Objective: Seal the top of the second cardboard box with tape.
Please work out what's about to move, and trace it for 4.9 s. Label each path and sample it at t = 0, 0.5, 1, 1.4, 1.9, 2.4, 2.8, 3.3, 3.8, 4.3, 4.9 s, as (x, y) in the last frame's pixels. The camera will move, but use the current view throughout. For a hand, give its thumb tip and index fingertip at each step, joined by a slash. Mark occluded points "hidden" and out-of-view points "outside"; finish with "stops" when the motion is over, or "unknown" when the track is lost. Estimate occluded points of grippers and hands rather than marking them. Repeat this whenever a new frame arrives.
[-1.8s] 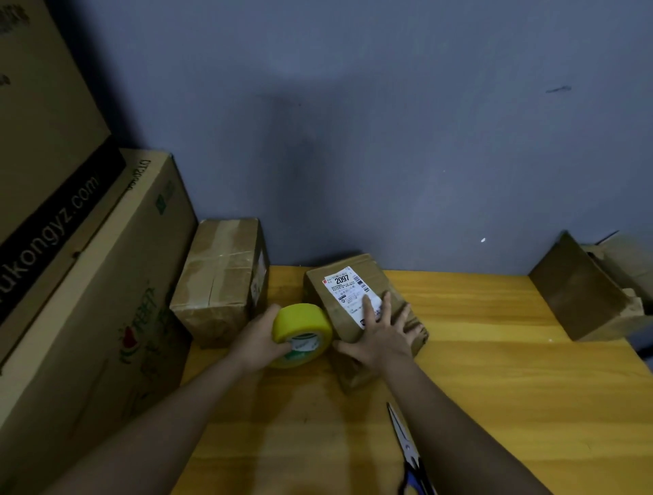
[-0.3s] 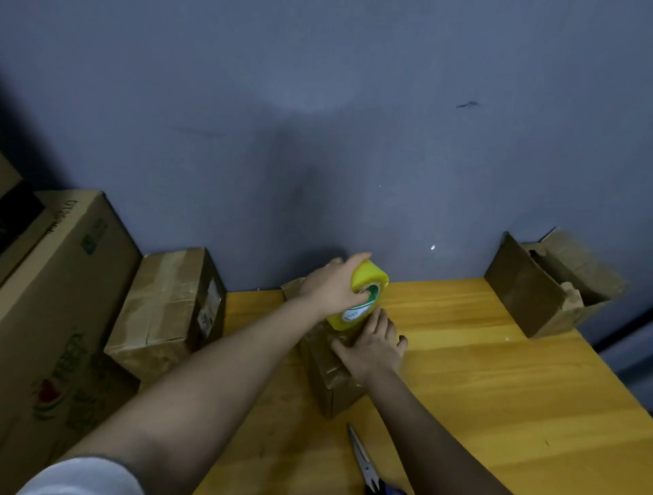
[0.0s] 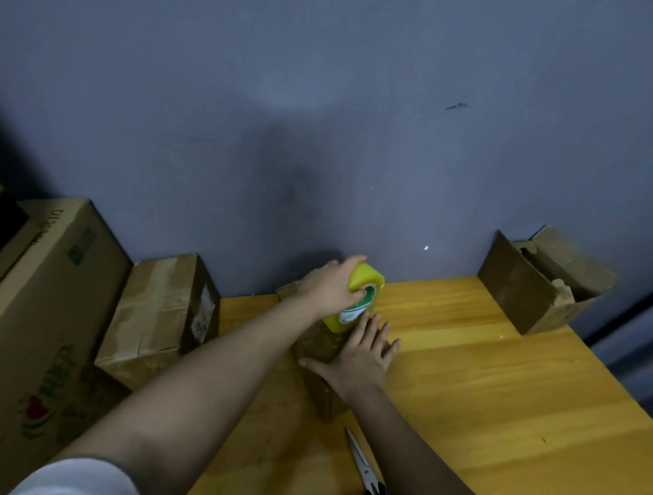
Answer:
yellow packing tape roll: (354, 299) (333, 310) (288, 334) (286, 335) (280, 339) (300, 315) (301, 320) (263, 359) (268, 376) (286, 396) (295, 402)
taped cardboard box with shipping label: (329, 347) (330, 352) (331, 343) (330, 344) (330, 336) (336, 338) (338, 336) (330, 334) (329, 330) (329, 326) (328, 322)
left hand: (365, 287)/(362, 251) (355, 294)/(362, 261) (314, 322)/(323, 295) (312, 324)/(320, 296) (312, 319)/(303, 285) (296, 321)/(280, 302) (306, 313)/(275, 298) (273, 346)/(252, 318) (274, 381)/(250, 365) (283, 380)/(282, 394) (290, 375)/(288, 388)
right hand: (303, 354)/(370, 310) (306, 350)/(368, 311) (304, 352)/(361, 306) (301, 355)/(351, 308) (301, 356)/(324, 300) (297, 348)/(323, 302) (305, 348)/(321, 304) (304, 350)/(321, 302) (310, 346)/(302, 311) (306, 337)/(311, 303) (313, 337)/(313, 302)

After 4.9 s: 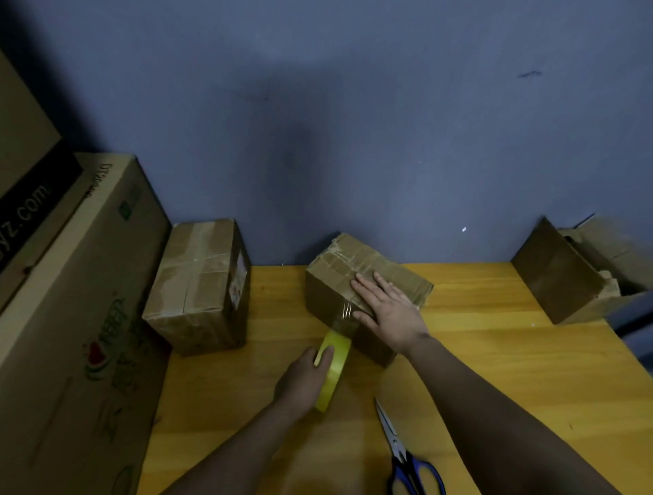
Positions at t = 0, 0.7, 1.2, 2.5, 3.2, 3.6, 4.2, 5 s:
yellow packing tape roll: (332, 369) (351, 371) (351, 370) (346, 369) (345, 370) (343, 374) (336, 400) (359, 441)
blue-handled scissors: (402, 458) (402, 458) (402, 458) (421, 375) (401, 349) (407, 349) (412, 402) (420, 466)
left hand: (329, 344)/(324, 356) (346, 359)/(345, 360) (351, 356)/(344, 361) (341, 366)/(335, 361) (339, 364)/(334, 359) (346, 369)/(336, 371) (345, 431)/(347, 405) (371, 483)/(371, 440)
right hand: (352, 309)/(353, 275) (368, 312)/(365, 287) (400, 384)/(402, 383) (409, 381)/(432, 382) (393, 360)/(416, 355) (399, 359)/(426, 356) (415, 415)/(432, 408) (426, 477)/(434, 456)

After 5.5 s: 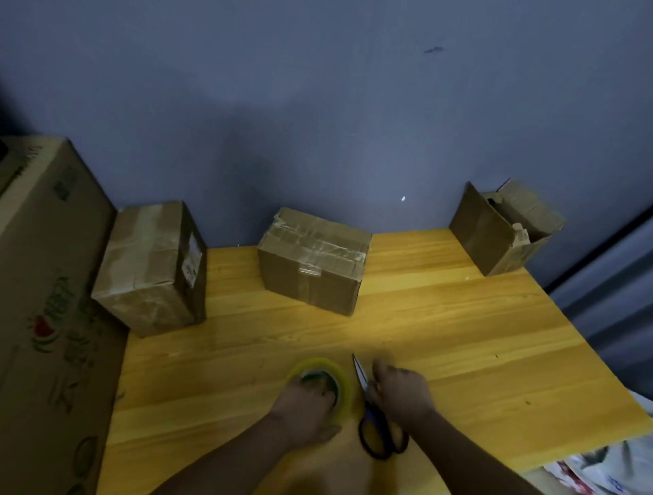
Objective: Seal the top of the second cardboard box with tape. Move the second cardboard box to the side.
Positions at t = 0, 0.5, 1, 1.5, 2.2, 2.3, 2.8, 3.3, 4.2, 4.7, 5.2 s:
taped cardboard box with shipping label: (314, 260) (315, 257) (314, 255) (314, 255) (316, 257) (318, 257) (313, 263) (311, 264) (312, 268) (290, 278) (276, 278)
left hand: (337, 415)/(325, 395) (297, 267)/(297, 276) (303, 271)/(300, 269) (304, 273)/(293, 270) (292, 275)/(290, 284) (295, 276)/(292, 279) (313, 285)/(308, 227) (316, 276)/(315, 234) (270, 243)/(262, 244) (277, 259)/(262, 282) (289, 286)/(259, 283)
right hand: (365, 374)/(373, 367) (311, 257)/(315, 238) (303, 274)/(314, 239) (310, 264)/(314, 240) (315, 282)/(319, 245) (308, 280)/(321, 250) (313, 274)/(322, 232) (312, 269)/(319, 235) (354, 254)/(355, 258) (334, 265)/(357, 277) (315, 264)/(316, 268)

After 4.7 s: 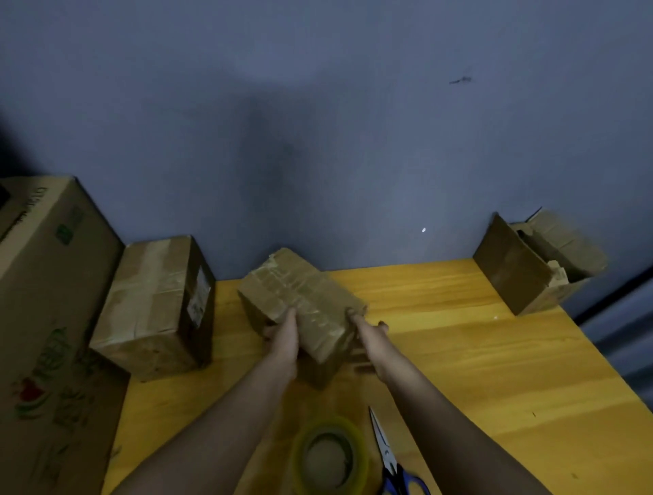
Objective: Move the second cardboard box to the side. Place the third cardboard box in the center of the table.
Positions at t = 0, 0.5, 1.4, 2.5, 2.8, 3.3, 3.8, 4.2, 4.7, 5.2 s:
taped cardboard box with shipping label: (303, 313) (288, 314) (243, 294) (218, 293) stops
small cardboard box with notched flaps: (535, 262) (535, 262) (535, 262) (535, 262) (535, 262) (535, 262) (557, 260) (552, 266) (547, 271) (469, 295)
left hand: (289, 303)/(273, 325) (301, 336)/(269, 329) (205, 327)/(194, 342) (295, 295)/(296, 298) (398, 272)/(396, 275) (561, 272)/(528, 267) (566, 253)/(538, 243) (530, 263)/(521, 251) (513, 263)/(503, 253) (424, 280)/(425, 275)
right hand: (351, 310)/(375, 321) (330, 311)/(331, 312) (256, 304)/(270, 305) (371, 299)/(365, 308) (461, 286)/(453, 295) (614, 257)/(619, 252) (585, 255)/(596, 251) (586, 264)/(585, 268) (572, 263)/(573, 267) (501, 279)/(498, 278)

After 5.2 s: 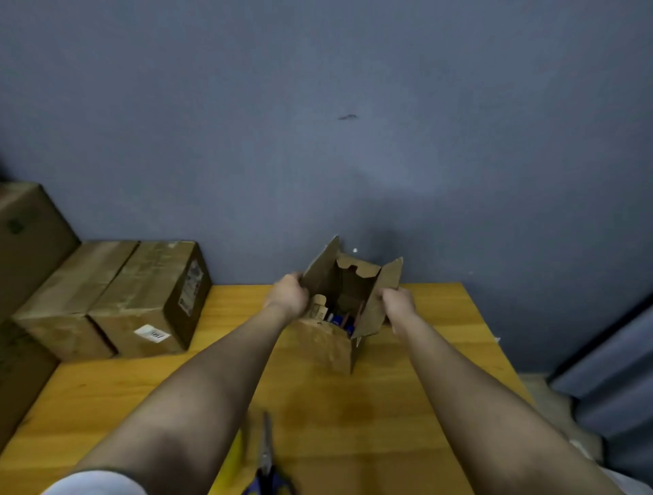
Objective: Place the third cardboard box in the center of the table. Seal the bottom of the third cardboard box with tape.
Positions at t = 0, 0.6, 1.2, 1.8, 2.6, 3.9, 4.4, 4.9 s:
small cardboard box with notched flaps: (346, 304) (224, 317) (211, 339) (202, 346) (202, 346) (191, 355) (192, 351) (192, 348)
left hand: (300, 285)/(308, 283) (158, 313)/(169, 302) (151, 355)/(155, 340) (139, 381)/(144, 382) (160, 404)/(161, 385) (178, 376)/(186, 365) (181, 372)/(189, 351) (184, 369)/(193, 337)
right hand: (379, 292)/(378, 291) (257, 306)/(254, 311) (250, 338)/(263, 318) (280, 376)/(275, 374) (186, 403)/(200, 385) (181, 387)/(182, 383) (191, 385)/(189, 377) (187, 380)/(195, 348)

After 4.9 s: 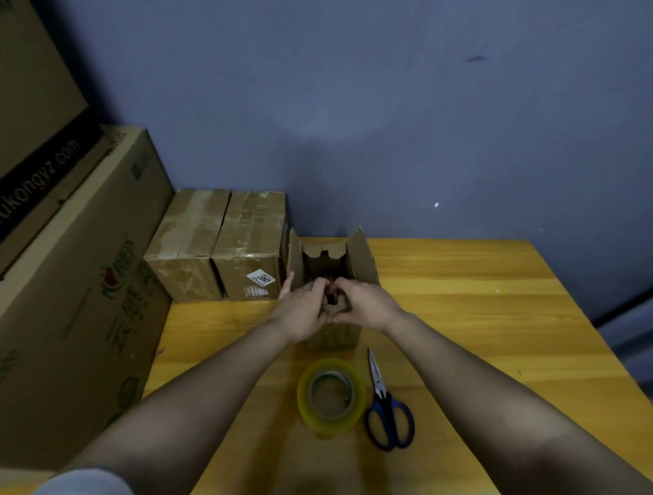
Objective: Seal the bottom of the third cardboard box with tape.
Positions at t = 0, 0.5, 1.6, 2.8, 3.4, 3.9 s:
yellow packing tape roll: (332, 396) (337, 397) (367, 379) (367, 372) (361, 371) (363, 377)
left hand: (329, 307)/(330, 279) (332, 407)/(340, 374) (361, 400)/(366, 381) (384, 352)/(372, 345) (381, 352)/(377, 351) (382, 365)/(380, 360)
right hand: (332, 316)/(331, 290) (354, 336)/(352, 333) (370, 361)/(375, 339) (372, 333)/(372, 330) (381, 335)/(384, 339) (388, 345)/(402, 337)

